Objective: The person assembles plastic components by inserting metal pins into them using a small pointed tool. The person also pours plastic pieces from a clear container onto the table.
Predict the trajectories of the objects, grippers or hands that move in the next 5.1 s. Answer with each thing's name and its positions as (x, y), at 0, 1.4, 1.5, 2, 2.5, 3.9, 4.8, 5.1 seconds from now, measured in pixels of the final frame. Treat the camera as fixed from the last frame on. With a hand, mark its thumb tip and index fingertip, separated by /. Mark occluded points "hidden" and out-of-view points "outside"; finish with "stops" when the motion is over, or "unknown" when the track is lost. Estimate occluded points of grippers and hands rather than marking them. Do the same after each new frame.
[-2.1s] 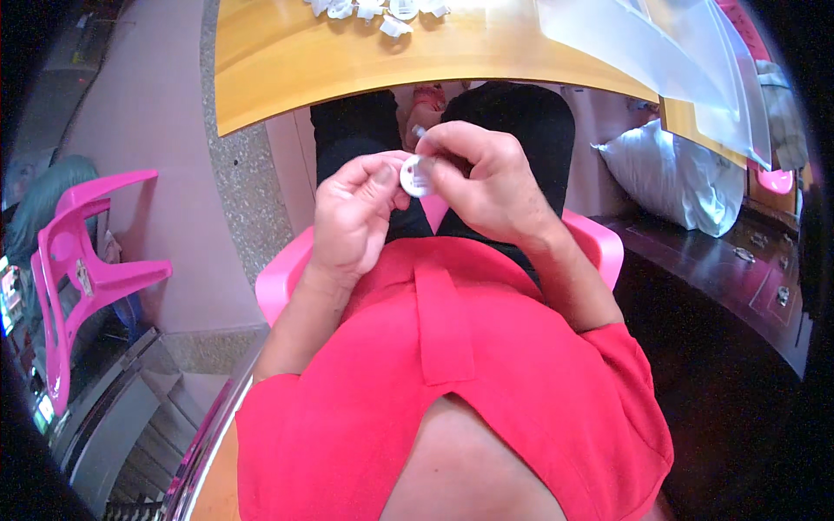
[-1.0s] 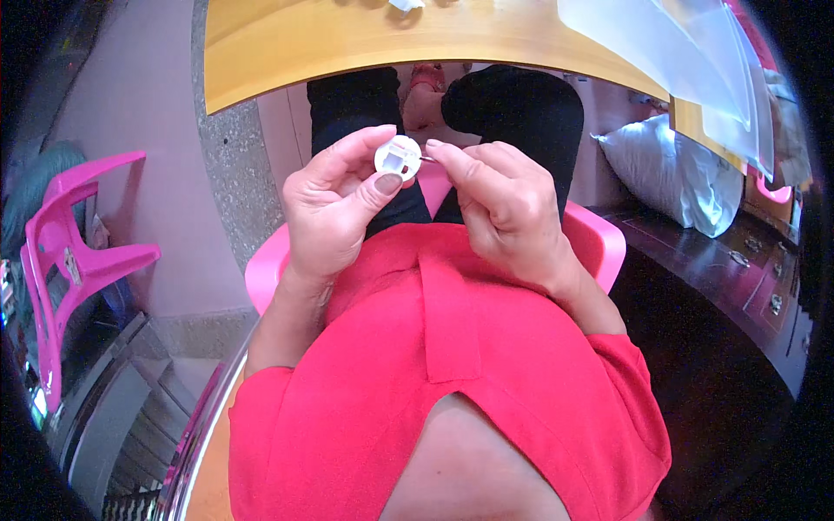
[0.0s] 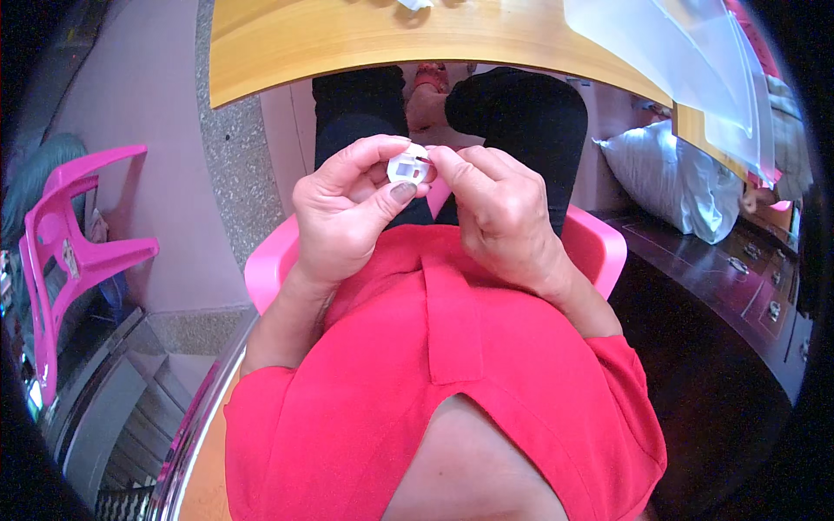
round white plastic component: (408, 165) (412, 163) (413, 163) (430, 191) (422, 170) (414, 161) (419, 171) (412, 160)
small pointed metal tool: (425, 160) (431, 164) (432, 164) (444, 186) (440, 166) (432, 170) (440, 164) (442, 161)
left hand: (411, 188)/(406, 142) (403, 175)/(406, 139) (404, 176)/(407, 140) (421, 206)/(430, 175) (410, 179)/(412, 144) (405, 172)/(409, 135) (421, 180)/(422, 153) (396, 166)/(406, 137)
right hand: (458, 191)/(437, 154) (462, 199)/(449, 157) (460, 199)/(448, 157) (484, 213)/(478, 194) (482, 196)/(468, 171) (464, 199)/(448, 178) (455, 205)/(454, 187) (479, 196)/(463, 170)

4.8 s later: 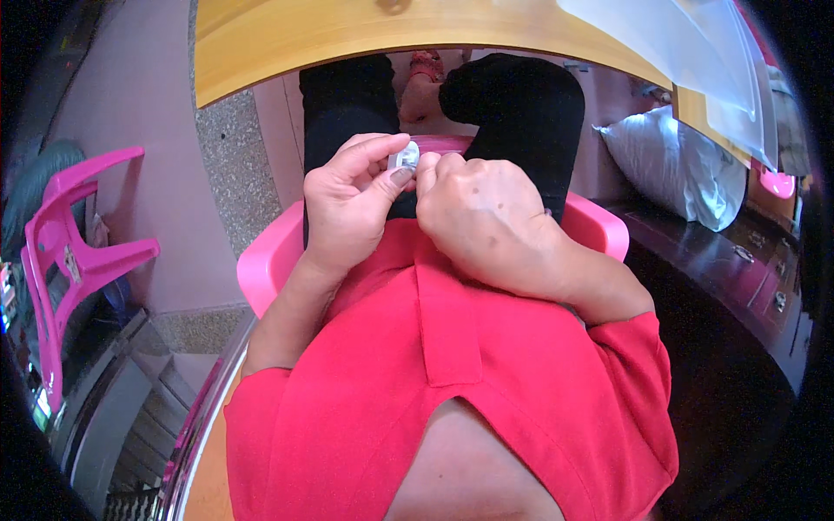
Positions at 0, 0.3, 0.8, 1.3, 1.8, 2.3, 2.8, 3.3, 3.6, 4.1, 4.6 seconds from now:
round white plastic component: (405, 159) (396, 148) (404, 158) (422, 193) (412, 172) (417, 164) (412, 156) (416, 166) (424, 182) (425, 175) (422, 165)
small pointed metal tool: (426, 150) (428, 148) (417, 168) (429, 173) (442, 179) (436, 165) (437, 163) (436, 169) hidden hidden hidden
left hand: (408, 168)/(408, 140) (379, 155)/(389, 124) (390, 160)/(403, 135) (413, 189)/(429, 173) (388, 167)/(412, 145) (398, 166)/(416, 139) (390, 162)/(406, 130) (394, 173)/(409, 139) (402, 189)/(417, 152) (403, 175)/(422, 150) (405, 162)/(418, 142)
right hand: (444, 194)/(443, 174) (468, 182)/(450, 156) (455, 198)/(447, 176) (453, 218)/(471, 210) (475, 218)/(475, 198) (453, 199)/(465, 186) (471, 206)/(472, 185) (466, 210)/(468, 192) (466, 222)/(469, 201) (469, 216)/(467, 192) (461, 204)/(467, 185)

